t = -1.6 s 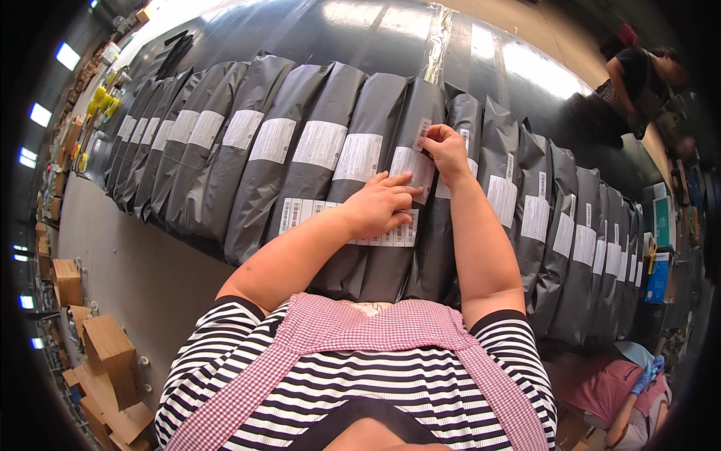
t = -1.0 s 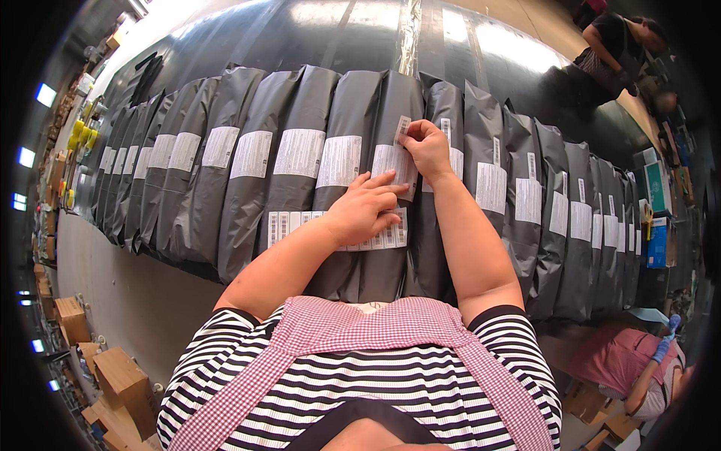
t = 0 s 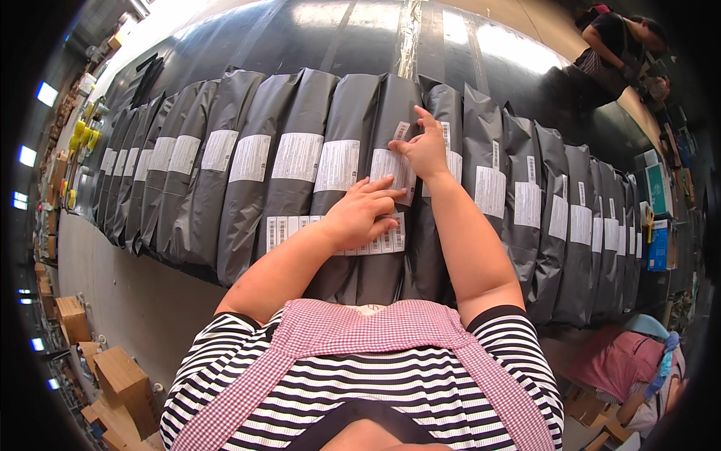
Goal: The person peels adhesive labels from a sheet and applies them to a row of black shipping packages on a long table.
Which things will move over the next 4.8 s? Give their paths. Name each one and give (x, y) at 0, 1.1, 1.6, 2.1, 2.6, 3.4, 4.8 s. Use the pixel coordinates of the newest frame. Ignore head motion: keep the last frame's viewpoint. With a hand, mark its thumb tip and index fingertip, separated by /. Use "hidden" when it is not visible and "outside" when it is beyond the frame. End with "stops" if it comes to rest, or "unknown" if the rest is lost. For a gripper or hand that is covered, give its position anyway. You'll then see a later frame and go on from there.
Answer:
barcode label sheet with blue backing: (335, 235) (311, 224) (309, 215) (316, 221) stops
small barcode sticker: hidden (359, 199) (345, 121) stops
left hand: (392, 227)/(381, 220) (339, 213)/(325, 208) (351, 221)/(351, 211) (358, 231)/(358, 222) (358, 232)/(359, 221) (360, 233)/(362, 222) (360, 235)/(367, 218)
right hand: (394, 140)/(410, 118) (361, 209)/(360, 200) (349, 127)/(352, 122) (348, 127)/(353, 121) (347, 142)/(351, 125) (346, 127)/(350, 118) (351, 134)/(355, 96)

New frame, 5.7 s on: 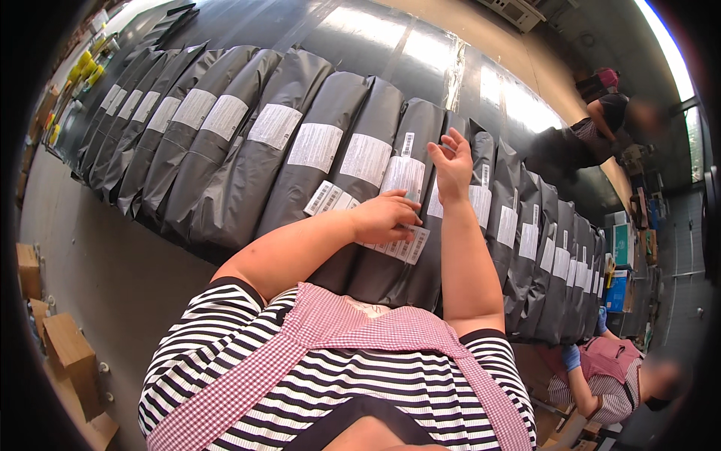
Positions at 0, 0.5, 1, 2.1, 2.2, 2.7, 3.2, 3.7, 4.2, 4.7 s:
barcode label sheet with blue backing: (367, 222) (361, 216) (322, 218) (321, 208) (322, 208) (321, 209) (322, 209) (323, 205) (284, 215) (281, 210)
small barcode sticker: hidden (415, 208) (398, 164) (374, 125) (372, 127) (373, 130) (373, 126) stops
small barcode sticker: hidden hidden hidden hidden hidden hidden hidden hidden (315, 187) (336, 117)
left hand: (409, 238)/(415, 225) (395, 210)/(381, 201) (352, 204)/(336, 200) (358, 206)/(350, 198) (358, 206)/(349, 198) (357, 207)/(348, 199) (357, 205)/(354, 196) (348, 186)/(336, 182) (303, 190)/(296, 184) (308, 197)/(303, 188)
right hand: (428, 147)/(443, 133) (402, 216)/(406, 204) (396, 166)/(395, 166) (371, 134)/(374, 130) (370, 136)/(373, 128) (377, 117)/(401, 100) (370, 134)/(392, 110) (364, 197)/(370, 182) (327, 197)/(331, 188) (340, 122)/(343, 119)

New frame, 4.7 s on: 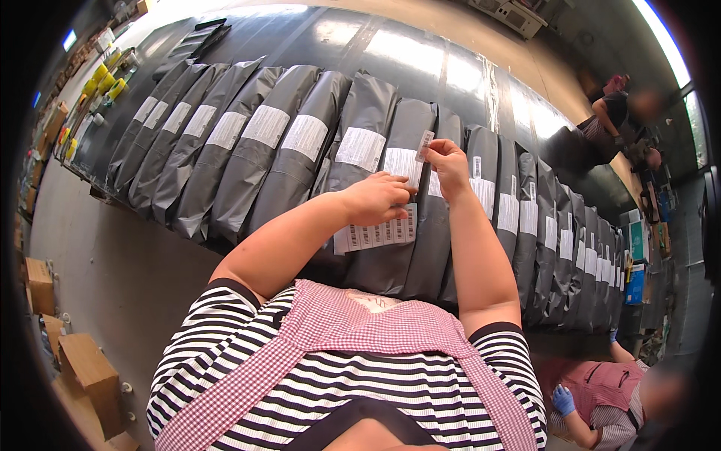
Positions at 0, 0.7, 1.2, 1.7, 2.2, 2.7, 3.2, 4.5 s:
barcode label sheet with blue backing: (375, 230) (369, 235) (370, 236) (371, 237) (370, 235) (369, 217) (344, 194) (338, 194)
small barcode sticker: (425, 145) (407, 138) (407, 140) (404, 140) (404, 145) (406, 138) stops
small barcode sticker: hidden hidden hidden hidden hidden (406, 188) (383, 171) (370, 118)
right hand: (423, 149)/(425, 147) (405, 143)/(407, 140) (406, 146)/(408, 144) (401, 153)/(410, 138) (404, 134)/(421, 120) (404, 201)/(408, 193) (384, 171)/(388, 171) (367, 126)/(373, 120)

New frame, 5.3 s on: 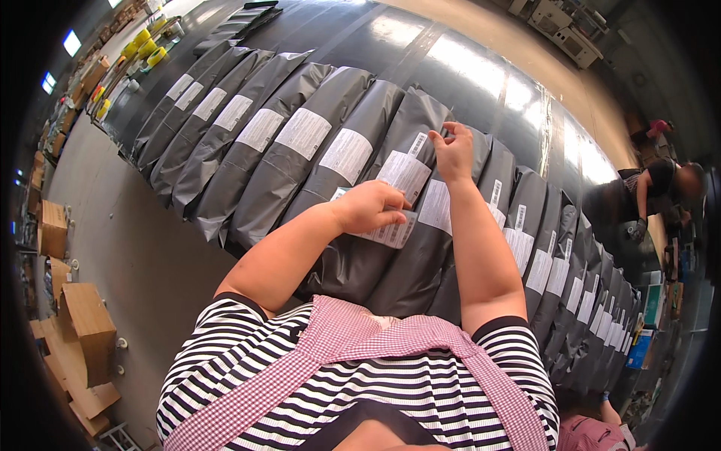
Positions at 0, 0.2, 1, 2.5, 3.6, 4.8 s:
barcode label sheet with blue backing: (374, 220) (365, 219) (345, 238) (285, 163) (286, 161) (277, 164)
small barcode sticker: hidden hidden (379, 231) (375, 127) (371, 131) (370, 119)
left hand: (399, 221)/(390, 214) (397, 215)/(381, 207) (359, 236)/(352, 230) (328, 197)/(318, 190) (326, 194)/(333, 187) (307, 152)/(301, 140)
right hand: (430, 135)/(443, 129) (408, 211)/(411, 197) (377, 240)/(381, 231) (370, 129)/(375, 126) (374, 118)/(404, 102) (320, 159)/(327, 149)

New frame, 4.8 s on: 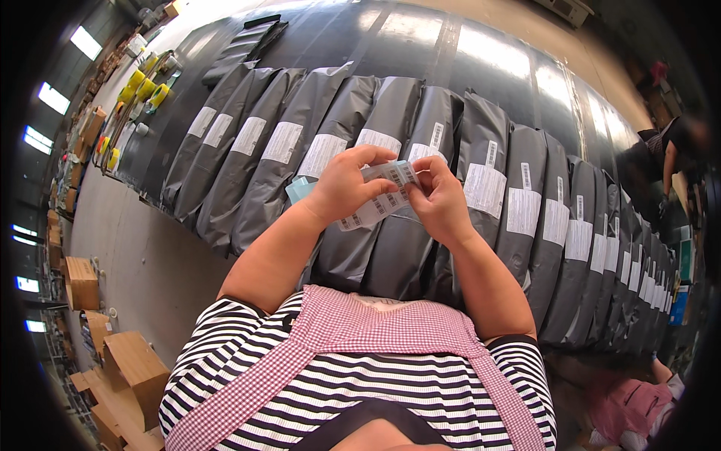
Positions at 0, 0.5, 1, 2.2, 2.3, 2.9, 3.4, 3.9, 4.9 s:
barcode label sheet with blue backing: (363, 197) (341, 188) (342, 202) (342, 202) (342, 201) (335, 194) (326, 185) (299, 182) (301, 193)
small barcode sticker: (410, 175) (404, 124) (392, 123) (388, 123) (391, 128) (383, 119) stops
small barcode sticker: hidden hidden hidden hidden hidden hidden (377, 168) (352, 122) (341, 124)
left hand: (398, 181)/(386, 167) (373, 184)/(365, 175) (379, 199)/(366, 193) (378, 199)/(365, 193) (378, 198)/(366, 193) (369, 184)/(364, 176) (354, 174)/(343, 164) (326, 174)/(327, 162) (331, 192)/(334, 184)
right hand: (408, 185)/(412, 173) (401, 127)/(402, 126) (389, 126)/(393, 121) (387, 125)/(405, 104) (392, 113)/(413, 98) (388, 128)/(406, 110) (366, 177)/(372, 172) (348, 116)/(352, 115) (337, 129)/(344, 125)

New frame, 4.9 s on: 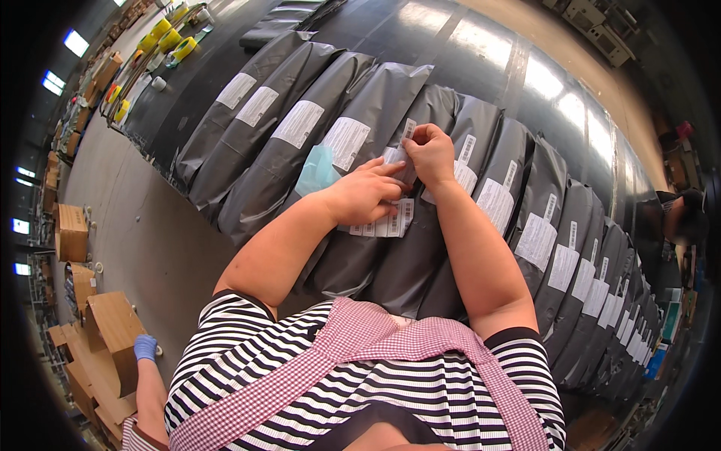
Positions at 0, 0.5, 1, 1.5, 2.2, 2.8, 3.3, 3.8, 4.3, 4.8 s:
barcode label sheet with blue backing: (355, 205) (355, 208) (357, 208) (348, 216) (332, 181) (243, 108) (320, 138) (256, 64) (314, 124) (336, 142)
small barcode sticker: hidden hidden hidden (400, 198) (365, 179) (370, 135) (395, 146) (405, 153) (390, 148) (386, 108)
left hand: (390, 212)/(393, 202) (390, 215)/(391, 205) (391, 213)/(395, 204) (380, 207)/(367, 204) (321, 189)/(314, 185) (249, 126)/(246, 125) (311, 173)/(307, 162) (240, 70)/(234, 67) (313, 169)/(311, 159) (335, 191)/(340, 182)
right hand: (404, 139)/(411, 136) (404, 133)/(425, 117) (400, 151)/(428, 118) (398, 207)/(400, 194) (365, 184)/(369, 184) (367, 134)/(375, 133) (398, 143)/(403, 144) (406, 150)/(413, 150) (397, 136)/(405, 137) (383, 110)/(391, 107)

